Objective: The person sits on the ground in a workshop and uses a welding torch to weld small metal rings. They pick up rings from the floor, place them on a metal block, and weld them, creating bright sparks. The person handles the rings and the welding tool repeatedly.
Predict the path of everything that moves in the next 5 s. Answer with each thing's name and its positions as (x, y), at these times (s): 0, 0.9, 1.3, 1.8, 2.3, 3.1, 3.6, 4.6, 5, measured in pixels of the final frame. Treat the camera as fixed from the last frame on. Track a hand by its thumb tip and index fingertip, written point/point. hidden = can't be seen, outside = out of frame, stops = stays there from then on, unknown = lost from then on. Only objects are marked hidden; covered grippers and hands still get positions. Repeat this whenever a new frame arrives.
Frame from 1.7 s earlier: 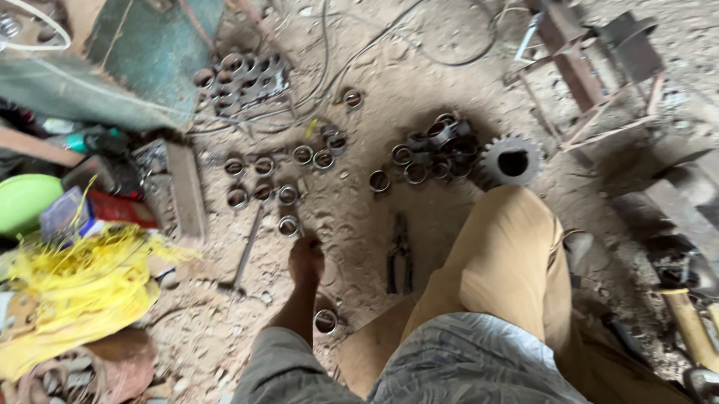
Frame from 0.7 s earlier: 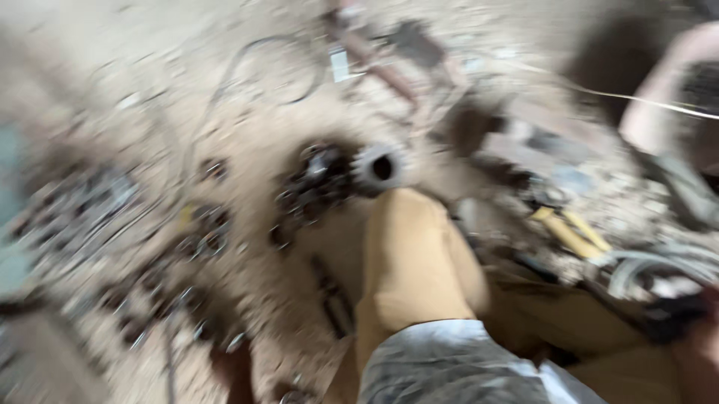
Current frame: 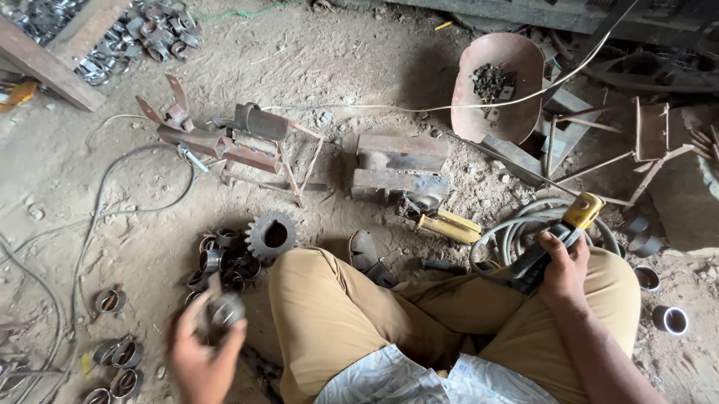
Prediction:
yellow and black welding electrode holder: (558, 238) (504, 260) (508, 261) (509, 260) (510, 260) (503, 262) (502, 261) (526, 252) (542, 250)
metal ring with cross pin: (222, 313) (440, 273) (448, 276) (452, 277) (454, 278) (447, 274) (445, 268) (412, 184) (414, 184)
left hand: (240, 325)/(208, 295) (444, 299)/(430, 238) (455, 304)/(441, 244) (457, 304)/(452, 251) (456, 296)/(452, 250) (453, 300)/(445, 245) (452, 291)/(446, 240) (415, 196)/(424, 166) (418, 201)/(414, 153)
right hand: (546, 228)/(555, 217) (518, 262)/(487, 245) (521, 262)/(488, 245) (521, 264)/(490, 246) (524, 265)/(491, 246) (516, 263)/(484, 247) (514, 264)/(483, 247) (537, 251)/(507, 230) (549, 251)/(531, 234)

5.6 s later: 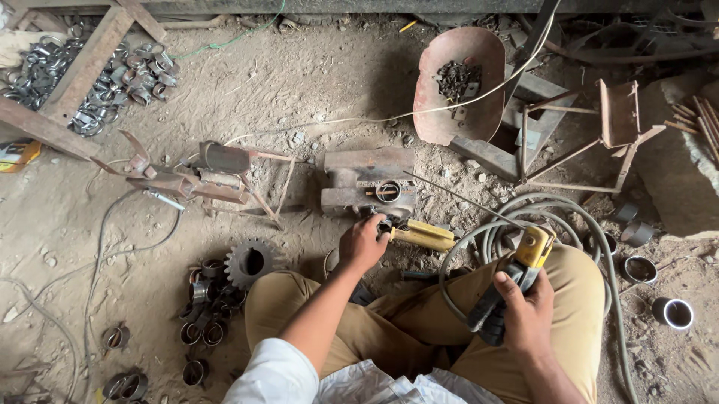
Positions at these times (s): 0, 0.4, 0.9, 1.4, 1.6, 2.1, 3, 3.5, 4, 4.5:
yellow and black welding electrode holder: (516, 278) (517, 276) (516, 276) (510, 293) (507, 293) (504, 292) (504, 292) (503, 292) (498, 288) (511, 291)
left hand: (391, 233)/(385, 212) (398, 211)/(388, 181) (383, 198)/(389, 182) (376, 199)/(383, 183) (377, 197)/(387, 182) (381, 202)/(385, 190) (386, 201)/(388, 195) (388, 202)/(387, 187) (387, 198)/(383, 190) (381, 205)/(378, 194)
right hand: (499, 276)/(509, 268) (500, 271)/(510, 264) (499, 274)/(510, 267) (490, 294)/(505, 282) (488, 292)/(499, 283) (485, 292)/(496, 282) (483, 293)/(496, 283) (483, 293)/(496, 280) (479, 290)/(488, 279) (490, 290)/(503, 283)

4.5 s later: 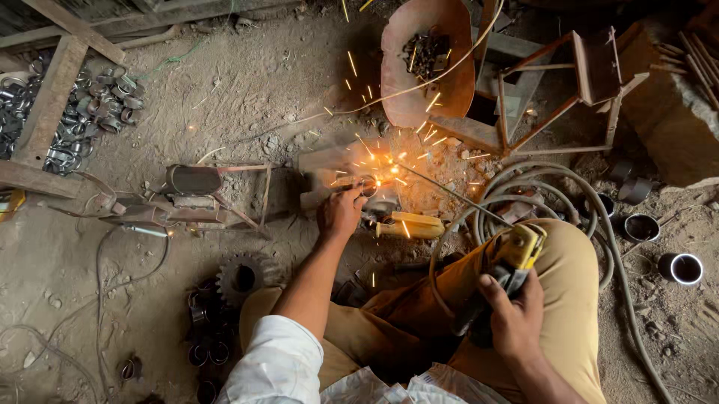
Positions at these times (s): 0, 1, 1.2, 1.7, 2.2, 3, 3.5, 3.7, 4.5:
yellow and black welding electrode holder: (506, 274) (490, 273) (491, 274) (505, 273) stops
right hand: (483, 276)/(497, 266) (471, 277)/(483, 268) (471, 280)/(481, 269) (486, 278)/(499, 266) (483, 276)/(497, 270) (485, 277)/(498, 267) stops

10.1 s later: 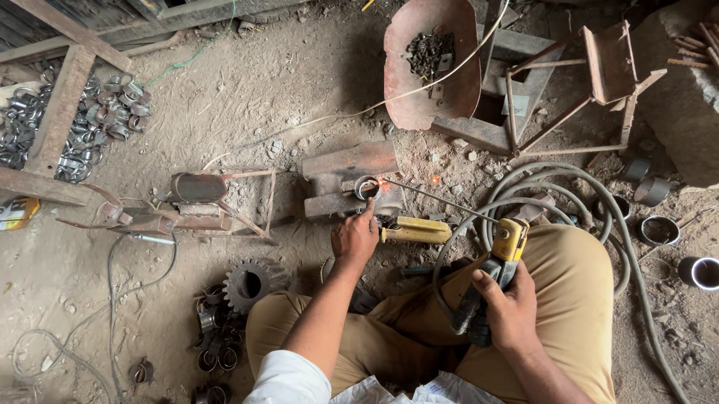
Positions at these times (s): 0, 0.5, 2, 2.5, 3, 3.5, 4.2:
yellow and black welding electrode holder: (495, 269) (492, 269) (508, 268) (507, 269) (516, 267) (526, 258) (528, 256)
metal ring with cross pin: (366, 187) (366, 187) (366, 187) (368, 188) (369, 183) (340, 235) (325, 255)
left hand: (376, 219)/(372, 196) (374, 218)/(369, 200) (376, 218)/(374, 196) (375, 199)/(375, 194) (365, 193)/(363, 191) (333, 263)/(330, 262) (319, 283)/(317, 281)
right hand: (478, 274)/(488, 264) (475, 275)/(484, 266) (489, 272)/(501, 260) (487, 271)/(498, 264) (495, 266)/(505, 257) (513, 252)/(521, 244) (513, 249)/(523, 240)

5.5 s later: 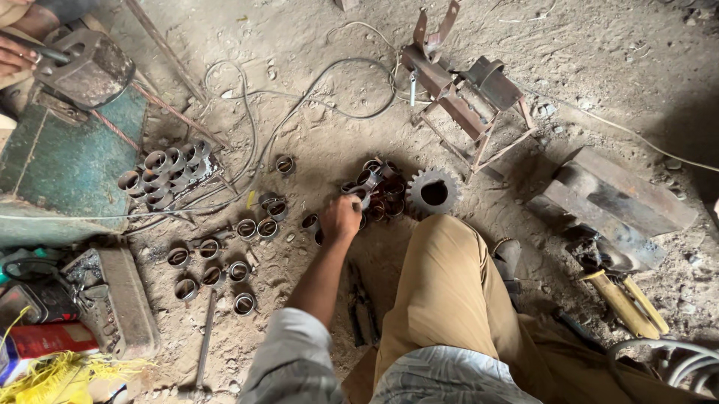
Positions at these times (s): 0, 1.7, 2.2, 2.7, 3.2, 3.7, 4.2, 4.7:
metal ring with cross pin: (244, 303) (243, 301) (242, 301) (262, 268) (516, 197) (645, 245) (638, 241) (643, 236)
left hand: (361, 203)/(362, 198) (262, 306)/(248, 294) (250, 306)/(247, 303) (264, 277)/(257, 273) (465, 214)/(473, 204) (602, 245)/(616, 235) (582, 229)/(595, 229) (583, 234)/(593, 216)

